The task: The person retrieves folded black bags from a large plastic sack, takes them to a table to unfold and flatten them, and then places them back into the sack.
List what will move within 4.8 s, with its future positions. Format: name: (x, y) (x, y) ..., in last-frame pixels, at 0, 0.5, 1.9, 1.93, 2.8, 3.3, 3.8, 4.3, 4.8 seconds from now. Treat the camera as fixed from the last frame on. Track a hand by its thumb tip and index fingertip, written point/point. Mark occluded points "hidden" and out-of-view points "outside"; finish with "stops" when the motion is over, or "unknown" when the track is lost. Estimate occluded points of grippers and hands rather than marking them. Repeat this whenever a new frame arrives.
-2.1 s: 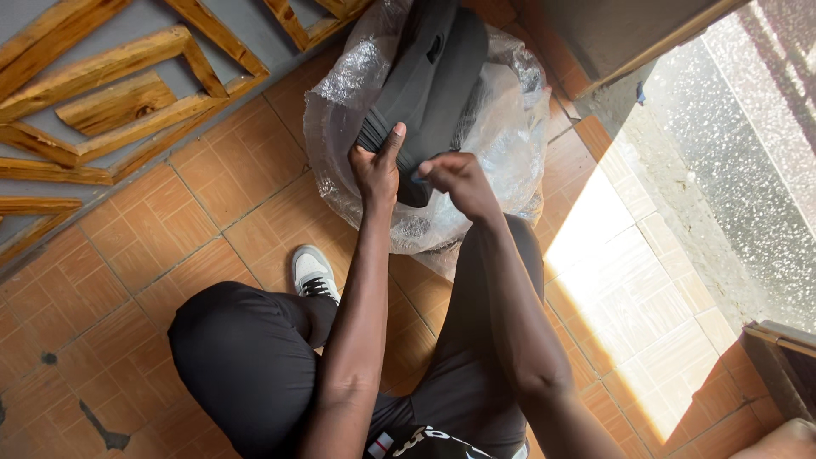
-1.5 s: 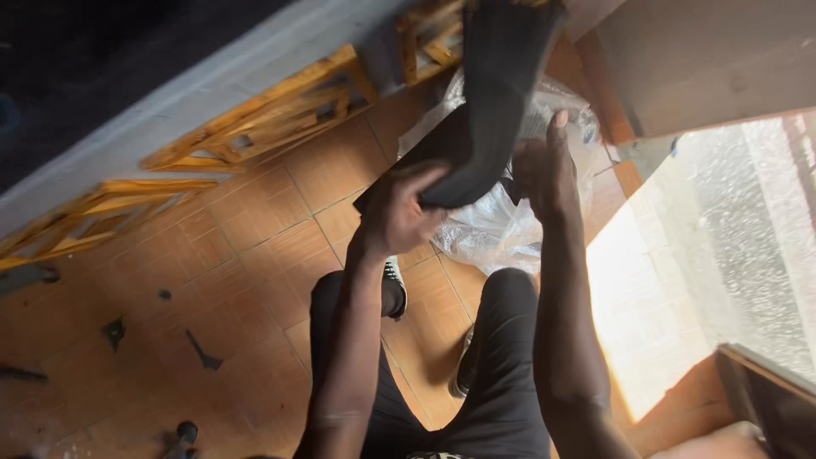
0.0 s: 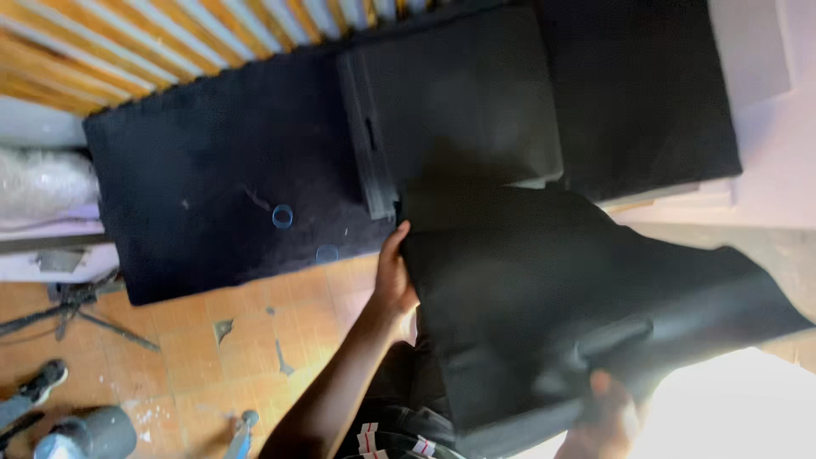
bundle of black bags: (561, 306) (479, 76) (448, 75) (448, 75) (436, 107) stops
blue rubber band: hidden hidden hidden hidden hidden (319, 248) (301, 229) stops
left hand: (412, 224)/(432, 220) (367, 73)/(372, 72) (413, 118)/(390, 80) (415, 124)/(392, 87) (387, 191)/(392, 179) (316, 251)/(316, 249) (313, 245)/(295, 227) (312, 248)/(297, 239) (350, 280)/(342, 280)
right hand: (598, 403)/(599, 392) (498, 239)/(504, 236) (487, 188)/(500, 208) (482, 183)/(501, 196) (428, 216)/(420, 193) (326, 241)/(321, 236) (310, 235)/(310, 225) (365, 243)/(366, 233) (431, 318)/(434, 312)

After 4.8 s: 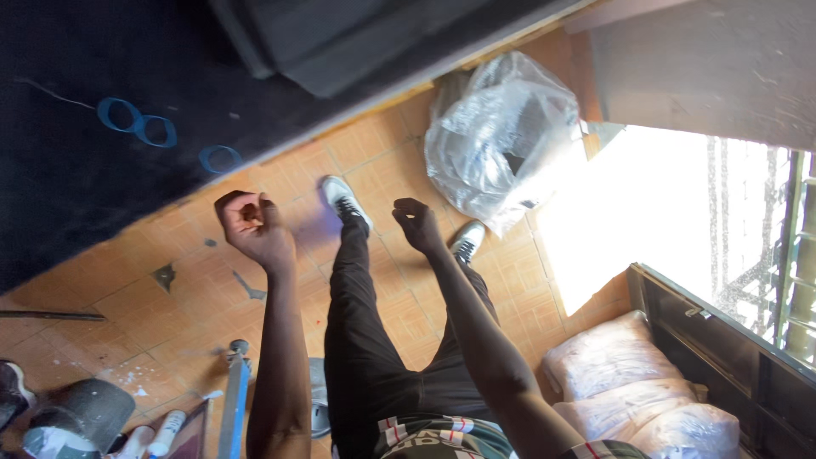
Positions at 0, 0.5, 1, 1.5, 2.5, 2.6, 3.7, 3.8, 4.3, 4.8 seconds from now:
bundle of black bags: hidden (523, 153) (523, 153) (502, 165) (535, 195) (536, 197) (532, 185) (520, 180) (514, 183) (515, 189)
blue rubber band: hidden hidden hidden hidden (539, 173) (538, 180) (521, 185) (510, 180) stops
left hand: (265, 193)/(252, 196) (504, 225)/(506, 216) (514, 187)/(520, 177) (490, 201)/(484, 198) (521, 200)/(519, 178) (523, 208)/(523, 179) (524, 201)/(513, 173) (511, 195)/(498, 171) (506, 200)/(496, 176) (497, 201)/(492, 173)
right hand: (390, 211)/(393, 202) (497, 218)/(492, 211) (522, 184)/(524, 183) (487, 182)/(495, 185) (535, 213)/(531, 204) (544, 210)/(541, 194) (541, 189)/(540, 177) (518, 186)/(519, 180) (515, 187)/(512, 185) (504, 208)/(503, 206)

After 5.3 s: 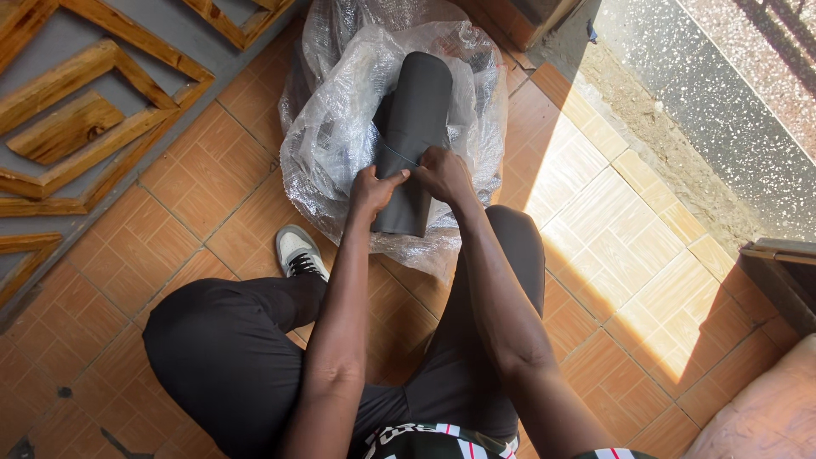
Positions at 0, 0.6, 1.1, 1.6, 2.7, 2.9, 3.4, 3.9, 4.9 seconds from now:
bundle of black bags: (413, 143) (384, 93) (434, 109) (387, 96) (381, 107) (390, 117) (374, 101) (342, 96) (503, 114)
blue rubber band: (400, 154) (374, 130) (433, 116) (399, 137) (388, 181) (384, 181) (394, 203) (472, 171) (584, 125)
left hand: (408, 172)/(389, 177) (365, 126)/(359, 126) (436, 164)/(428, 134) (388, 157)/(379, 129) (333, 157)/(349, 138) (367, 142)/(374, 139) (363, 139)/(361, 135) (332, 121)/(327, 118) (488, 143)/(480, 128)
right hand: (414, 171)/(419, 170) (382, 161)/(412, 170) (424, 125)/(422, 139) (406, 160)/(411, 147) (423, 171)/(454, 192) (411, 182)/(448, 199) (422, 216)/(459, 222) (433, 225)/(458, 236) (542, 170)/(525, 191)

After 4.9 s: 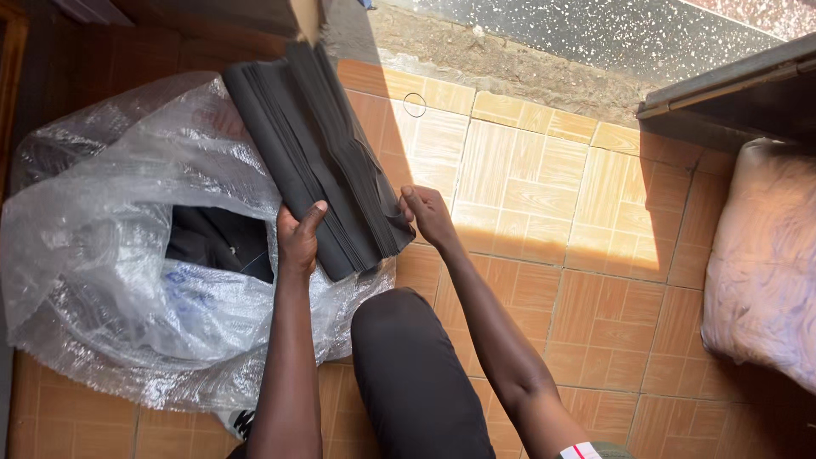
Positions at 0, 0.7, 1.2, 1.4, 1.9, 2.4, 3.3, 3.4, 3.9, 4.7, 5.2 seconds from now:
bundle of black bags: (319, 159) (319, 180) (321, 175) (322, 182) (197, 169) outside hidden hidden hidden hidden hidden
left hand: (325, 199)/(308, 187) (309, 216)/(296, 207) (308, 208)/(295, 199) (285, 212)/(273, 200) outside/(6, 253) outside unknown
right hand: (399, 186)/(400, 214) (409, 131)/(412, 116) (401, 143)/(401, 150) (391, 164)/(391, 171) (302, 135)/(308, 152) unknown

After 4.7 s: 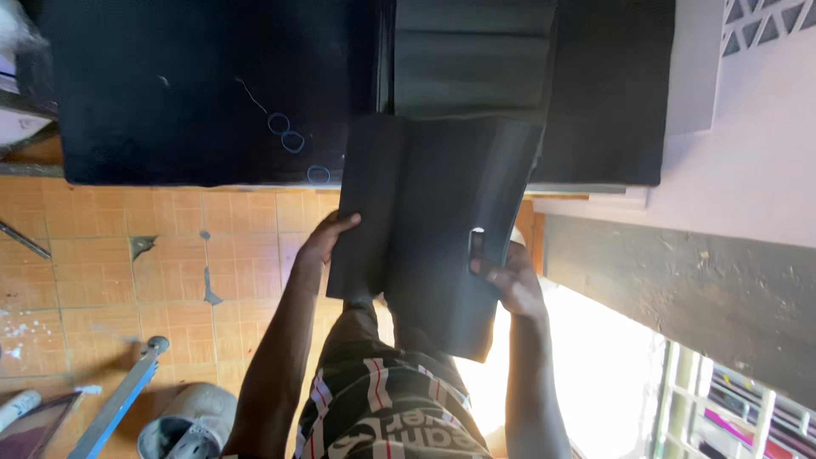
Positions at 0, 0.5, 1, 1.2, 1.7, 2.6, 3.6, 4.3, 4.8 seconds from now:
bundle of black bags: (431, 223) (449, 197) (464, 78) (451, 83) (453, 82) (460, 129) stops
blue rubber band: (278, 124) (278, 124) (278, 124) (278, 124) (278, 124) (278, 124) (269, 124) (275, 140) (280, 151)
blue rubber band: (319, 175) (319, 175) (319, 175) (319, 175) (319, 175) (319, 175) (294, 143) (287, 150) (281, 155)
blue rubber band: (292, 142) (292, 142) (292, 142) (292, 142) (292, 142) (292, 142) (273, 129) (278, 144) (281, 154)
blue rubber band: hidden hidden hidden hidden hidden hidden (290, 136) (284, 145) (280, 151)
left hand: (365, 214)/(361, 207) (359, 197)/(349, 183) (387, 86)/(368, 72) (396, 69)/(384, 57) (397, 67)/(381, 56) (300, 143)/(298, 131) (271, 135)/(270, 134) (291, 158)/(286, 146) (275, 150)/(274, 146)
right hand: (469, 263)/(473, 263) (532, 233)/(532, 223) (568, 86)/(575, 84) (538, 89)/(558, 86) (538, 86)/(545, 81) (330, 136)/(327, 122) (297, 134)/(296, 131) (289, 146)/(289, 141) (311, 156)/(319, 149)

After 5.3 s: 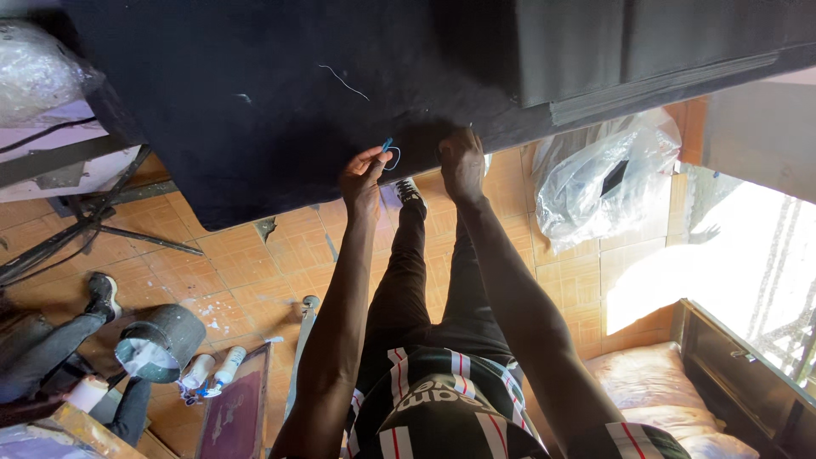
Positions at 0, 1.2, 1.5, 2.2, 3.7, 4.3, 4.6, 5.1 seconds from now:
bundle of black bags: hidden (651, 170) (651, 170) (651, 170) (651, 170) (617, 179) (640, 193) (674, 255)
blue rubber band: (389, 153) (750, 69) outside outside hidden hidden hidden hidden
blue rubber band: (389, 153) (749, 69) outside outside hidden hidden hidden hidden
blue rubber band: (389, 153) (750, 69) outside outside hidden hidden hidden hidden
blue rubber band: (389, 153) (749, 69) outside outside hidden hidden hidden hidden
left hand: (390, 153)/(383, 147) (743, 116)/(738, 106) outside outside (572, 205)/(566, 188) (572, 180)/(561, 185) (588, 198)/(561, 188) (622, 261)/(603, 249)
right hand: (446, 148)/(441, 146) (787, 120)/(779, 120) outside (805, 92)/outside (575, 206)/(579, 195) (594, 183)/(582, 179) (613, 200)/(603, 203) (620, 306)/(614, 297)

